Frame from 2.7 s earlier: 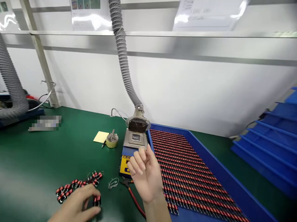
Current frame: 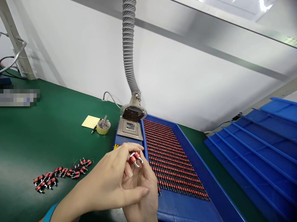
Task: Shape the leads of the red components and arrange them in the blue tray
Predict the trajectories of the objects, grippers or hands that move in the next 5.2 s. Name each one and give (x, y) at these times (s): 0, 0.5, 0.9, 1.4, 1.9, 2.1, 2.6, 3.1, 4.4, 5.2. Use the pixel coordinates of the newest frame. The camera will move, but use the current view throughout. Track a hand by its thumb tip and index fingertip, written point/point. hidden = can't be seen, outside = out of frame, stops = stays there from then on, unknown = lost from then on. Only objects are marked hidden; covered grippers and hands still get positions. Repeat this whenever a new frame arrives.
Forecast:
pair of red coil components: (135, 158) (135, 158) (134, 158) (134, 157) (135, 157) (134, 157) (133, 157) (134, 157) (127, 160) (126, 165)
left hand: (137, 185)/(144, 152) (140, 187)/(143, 153) (143, 188)/(143, 153) (143, 193)/(143, 152) (140, 189)/(144, 150) (138, 187)/(144, 154) (138, 187)/(143, 156) (140, 188)/(143, 155) (137, 169)/(136, 136) (138, 178)/(143, 148)

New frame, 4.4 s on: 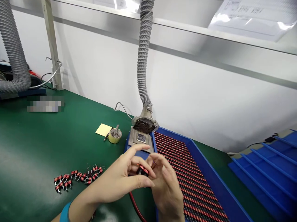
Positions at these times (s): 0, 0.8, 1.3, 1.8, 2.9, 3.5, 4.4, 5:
pair of red coil components: (144, 171) (142, 176) (136, 165) (133, 165) (131, 164) hidden hidden hidden
left hand: (154, 181)/(152, 148) (154, 190)/(158, 161) (148, 169)/(151, 164) (149, 163)/(148, 172) (147, 160)/(147, 168) (146, 167)/(149, 174) (147, 171)/(149, 181) (148, 170)/(151, 178)
right hand: (160, 165)/(152, 157) (152, 168)/(149, 170) (152, 164)/(149, 170) (148, 163)/(149, 168) (144, 170)/(144, 178) (163, 165)/(155, 179) (156, 165)/(152, 182) (162, 166)/(158, 188)

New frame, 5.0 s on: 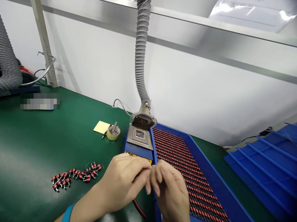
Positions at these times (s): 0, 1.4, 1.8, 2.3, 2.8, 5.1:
pair of red coil components: hidden (135, 172) (134, 172) (131, 166) (139, 157) hidden
left hand: (146, 167)/(149, 176) (146, 166)/(150, 172) (147, 166)/(150, 175) (147, 166)/(148, 170) (147, 163)/(149, 147) unknown
right hand: (161, 163)/(156, 186) (151, 169)/(151, 168) (161, 167)/(157, 176) (175, 164)/(173, 169) (143, 157)/(143, 151) (142, 130)/(141, 129)

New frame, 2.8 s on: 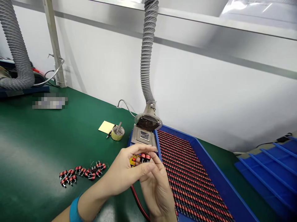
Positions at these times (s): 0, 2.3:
right hand: (149, 158)/(149, 153) (147, 131)/(146, 131)

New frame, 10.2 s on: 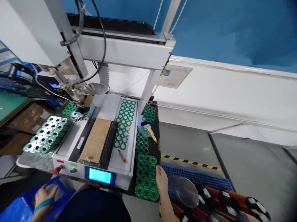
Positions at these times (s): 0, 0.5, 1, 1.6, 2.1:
green circuit board panel with round holes: (46, 134) (49, 135) (43, 139) (100, 139) (100, 138)
left hand: (57, 180)/(52, 177) (41, 132)/(38, 131) (44, 141)/(42, 143) (97, 160)/(95, 142) (100, 158)/(96, 142)

